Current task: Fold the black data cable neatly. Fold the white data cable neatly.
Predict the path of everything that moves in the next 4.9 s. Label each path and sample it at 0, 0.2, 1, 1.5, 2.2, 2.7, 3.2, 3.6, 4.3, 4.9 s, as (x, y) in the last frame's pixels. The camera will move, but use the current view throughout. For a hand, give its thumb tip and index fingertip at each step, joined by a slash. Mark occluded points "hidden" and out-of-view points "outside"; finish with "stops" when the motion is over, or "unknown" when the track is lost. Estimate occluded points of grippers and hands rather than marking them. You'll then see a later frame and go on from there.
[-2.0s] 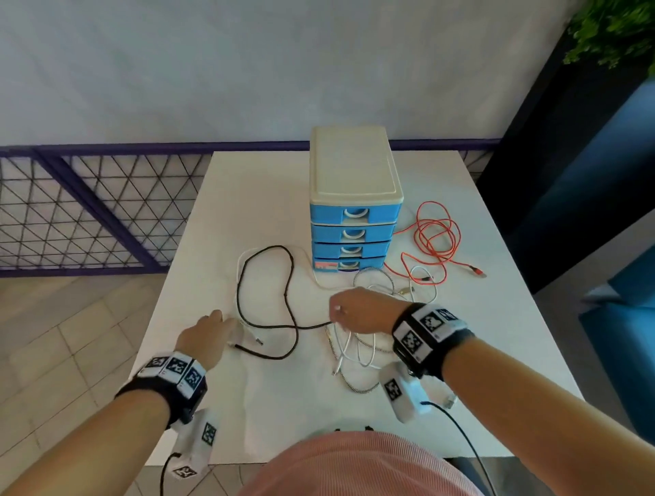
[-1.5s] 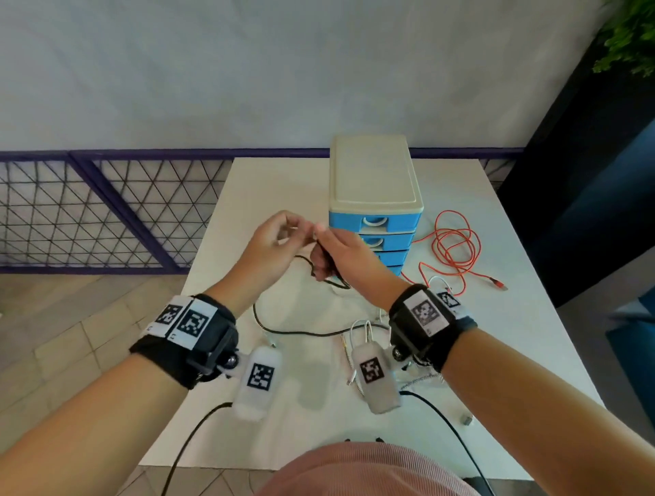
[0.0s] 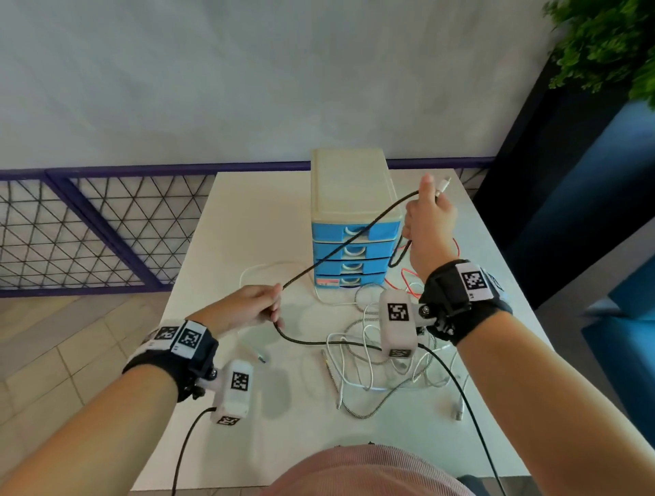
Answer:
black data cable: (327, 256) (310, 243) (301, 240) (274, 257) (268, 275) (226, 277) (333, 265) (284, 337) (309, 288) (338, 320)
white data cable: (261, 266) (261, 266) (261, 266) (261, 266) (242, 281) (304, 246) (333, 265) (292, 320) (337, 236) (386, 166)
left hand: (282, 284)/(275, 306) (302, 246)/(301, 267) (322, 268)/(321, 270) (212, 209)/(225, 198) (267, 333)/(269, 334) (321, 212)/(324, 244) (301, 265)/(284, 297) (292, 244)/(282, 265) (282, 264)/(275, 289) (334, 162)/(340, 191)
right hand: (429, 176)/(420, 201) (350, 201)/(358, 215) (323, 254)/(336, 256) (348, 229)/(337, 232) (351, 241)/(336, 247) (324, 219)/(301, 234) (412, 178)/(395, 192) (322, 238)/(324, 252) (433, 178)/(426, 199) (324, 245)/(314, 270)

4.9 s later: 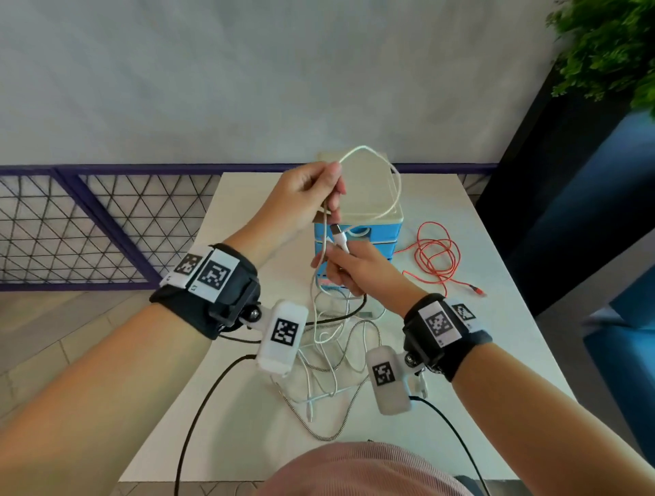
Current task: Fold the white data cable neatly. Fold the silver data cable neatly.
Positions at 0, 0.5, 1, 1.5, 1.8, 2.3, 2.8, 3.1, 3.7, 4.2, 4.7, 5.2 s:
black data cable: (338, 318) (310, 307) (303, 324) (318, 299) (293, 321) (299, 309) (326, 277) (312, 281) (313, 298) (302, 299) (327, 287) (333, 257)
white data cable: (384, 164) (350, 236) (325, 192) (294, 250) (292, 250) (294, 288) (285, 256) (289, 253) (312, 266) (305, 278) (337, 222) (333, 260)
white data cable: (322, 363) (322, 363) (322, 363) (322, 363) (324, 362) (325, 314) (304, 310) (296, 308) (295, 219) (332, 241) (311, 325) (307, 323)
left hand: (337, 162)/(343, 191) (325, 247)/(332, 270) (243, 221)/(246, 219) (302, 324)/(301, 328) (288, 401)/(291, 392) (328, 244)/(324, 258) (302, 276)/(279, 300) (286, 270)/(285, 281) (258, 202)/(263, 219) (329, 237)/(328, 255) (342, 230)/(351, 246) (321, 278)/(313, 288)
right hand: (326, 244)/(315, 268) (355, 220)/(346, 242) (369, 233)/(366, 239) (377, 216)/(365, 220) (367, 220)/(354, 227) (342, 234)/(336, 255) (404, 186)/(391, 201) (404, 190)/(390, 207) (369, 225)/(364, 245) (356, 211)/(349, 229) (344, 211)/(321, 222) (397, 168)/(385, 183)

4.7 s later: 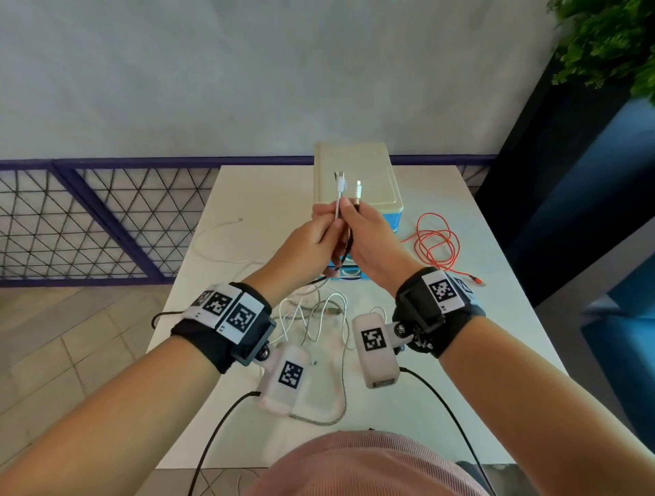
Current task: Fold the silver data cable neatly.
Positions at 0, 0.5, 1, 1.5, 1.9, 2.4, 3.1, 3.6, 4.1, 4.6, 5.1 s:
black data cable: (327, 276) (334, 246) (306, 237) (281, 285) (274, 286) (299, 248) (302, 264) (318, 245) (287, 254) (327, 244) (302, 257)
white data cable: (338, 210) (333, 248) (306, 239) (312, 272) (318, 272) (309, 256) (312, 275) (326, 262) (323, 233) (332, 237) (327, 242)
white data cable: (312, 312) (308, 311) (280, 285) (268, 285) (274, 281) (280, 281) (302, 288) (318, 283) (307, 302) (312, 288) (291, 313)
silver braided data cable: (343, 378) (343, 378) (343, 378) (343, 378) (343, 378) (343, 378) (343, 378) (343, 378) (297, 286) (293, 310) (281, 287)
left hand: (342, 218)/(351, 235) (322, 268)/(314, 277) (253, 241)/(255, 230) (223, 311)/(217, 315) (233, 328)/(228, 321) (266, 255)/(262, 248) (332, 168)/(320, 177) (275, 260)/(292, 262) (244, 308)/(235, 316) (317, 285)/(315, 290) (243, 295)/(238, 313)
right hand: (344, 200)/(321, 211) (397, 155)/(385, 171) (366, 186)/(355, 200) (372, 185)/(364, 198) (362, 187)/(354, 199) (355, 176)/(349, 185) (323, 192)/(311, 197) (360, 174)/(349, 187) (406, 152)/(394, 156) (390, 161)/(379, 164) (422, 160)/(411, 164)

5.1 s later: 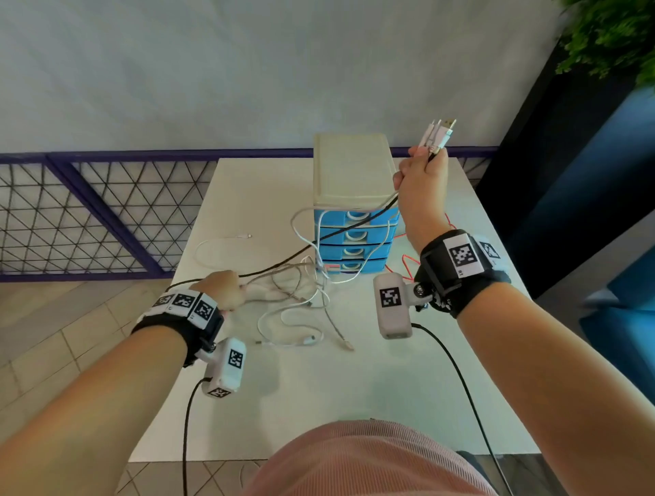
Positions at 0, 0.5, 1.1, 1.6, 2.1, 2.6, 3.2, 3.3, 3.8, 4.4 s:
black data cable: (302, 251) (337, 246) (304, 269) (309, 272) (317, 271) (342, 218) (340, 220) (340, 225) (301, 237) (297, 296)
white data cable: (327, 235) (337, 252) (329, 271) (330, 289) (337, 281) (338, 215) (340, 220) (340, 228) (304, 242) (292, 285)
white data cable: (292, 307) (311, 277) (309, 291) (304, 299) (312, 296) (306, 292) (300, 284) (276, 293) (245, 268) (267, 285)
silver braided data cable: (281, 281) (318, 289) (287, 260) (298, 256) (291, 256) (333, 220) (335, 223) (333, 230) (268, 240) (284, 318)
left hand: (244, 289)/(239, 306) (308, 304)/(308, 280) (343, 212)/(357, 228) (336, 207)/(343, 170) (316, 191)/(315, 206) (357, 226)/(341, 207) (337, 239)/(331, 245) (313, 254)/(305, 261) (230, 234)/(220, 244) (258, 292)/(269, 265)
right hand: (423, 151)/(413, 156) (401, 164)/(390, 166) (399, 179)/(393, 179) (358, 184)/(351, 191) (367, 185)/(355, 191) (348, 174)/(334, 179) (395, 158)/(382, 161) (409, 146)/(397, 150) (378, 169)/(363, 182) (346, 224)/(341, 232)

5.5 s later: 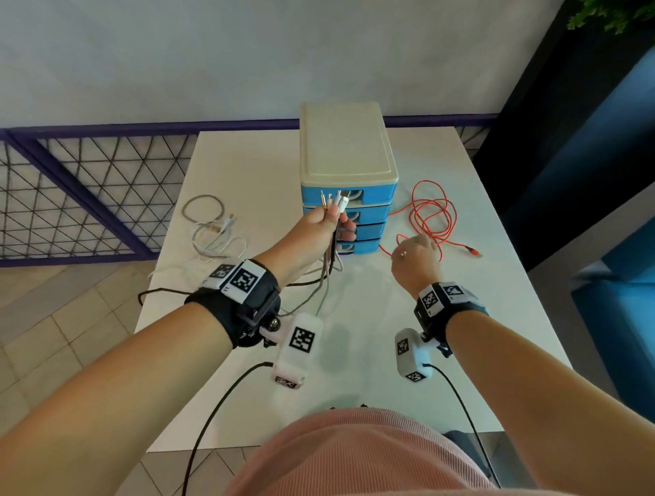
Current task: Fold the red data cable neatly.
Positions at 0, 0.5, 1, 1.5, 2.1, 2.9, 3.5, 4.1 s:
black data cable: (305, 282) (300, 293) (303, 291) (273, 268) (316, 192) (264, 190) (319, 281) (348, 203)
white data cable: (323, 286) (322, 287) (323, 289) (298, 273) (311, 190) (274, 171) (326, 277) (345, 197)
white data cable: (220, 240) (218, 243) (217, 245) (210, 236) (234, 214) (264, 187) (302, 192) (345, 197)
silver braided data cable: (302, 304) (298, 308) (298, 309) (288, 289) (279, 273) (253, 199) (320, 299) (343, 200)
red data cable: (432, 217) (430, 215) (377, 295) (362, 311) (344, 299) (246, 310) (248, 287) (264, 337)
left hand: (334, 202)/(346, 219) (332, 213)/(344, 230) (347, 216)/(353, 233) (301, 176)/(311, 181) (325, 209)/(303, 182) (158, 161)/(150, 141) (317, 147)/(337, 160) (354, 218)/(352, 237)
right hand: (401, 254)/(398, 257) (411, 278)/(402, 269) (352, 239)/(353, 245) (363, 231)/(360, 231) (314, 145)/(296, 165) (345, 144)/(344, 173) (314, 195)/(312, 212) (353, 151)/(341, 165)

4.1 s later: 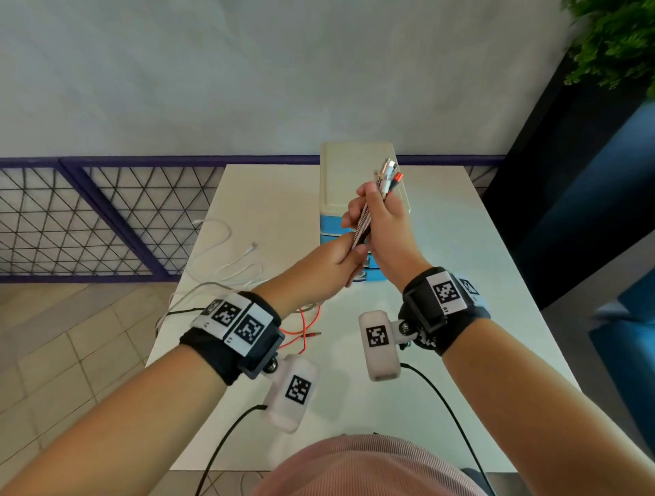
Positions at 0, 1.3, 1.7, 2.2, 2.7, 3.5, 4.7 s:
black data cable: (363, 230) (357, 292) (356, 299) (368, 305) (330, 265) (329, 239) (357, 270)
white data cable: (361, 225) (358, 294) (355, 302) (371, 310) (330, 267) (329, 241) (361, 265)
white data cable: (361, 225) (358, 294) (355, 302) (371, 310) (330, 267) (329, 241) (361, 265)
silver braided data cable: (359, 227) (361, 295) (361, 302) (373, 313) (330, 266) (327, 241) (359, 267)
red data cable: (304, 322) (294, 310) (291, 314) (291, 313) (296, 320) (295, 334) (296, 336)
left hand: (369, 243)/(367, 260) (343, 268)/(317, 278) (341, 270)/(327, 271) (349, 274)/(335, 276) (330, 252)/(316, 278) (319, 241)/(311, 266) (364, 296)/(352, 316)
right hand: (369, 185)/(358, 197) (341, 221)/(339, 239) (341, 227)/(317, 233) (329, 244)/(329, 268) (335, 249)/(331, 271) (349, 227)/(351, 245) (368, 201)/(359, 221)

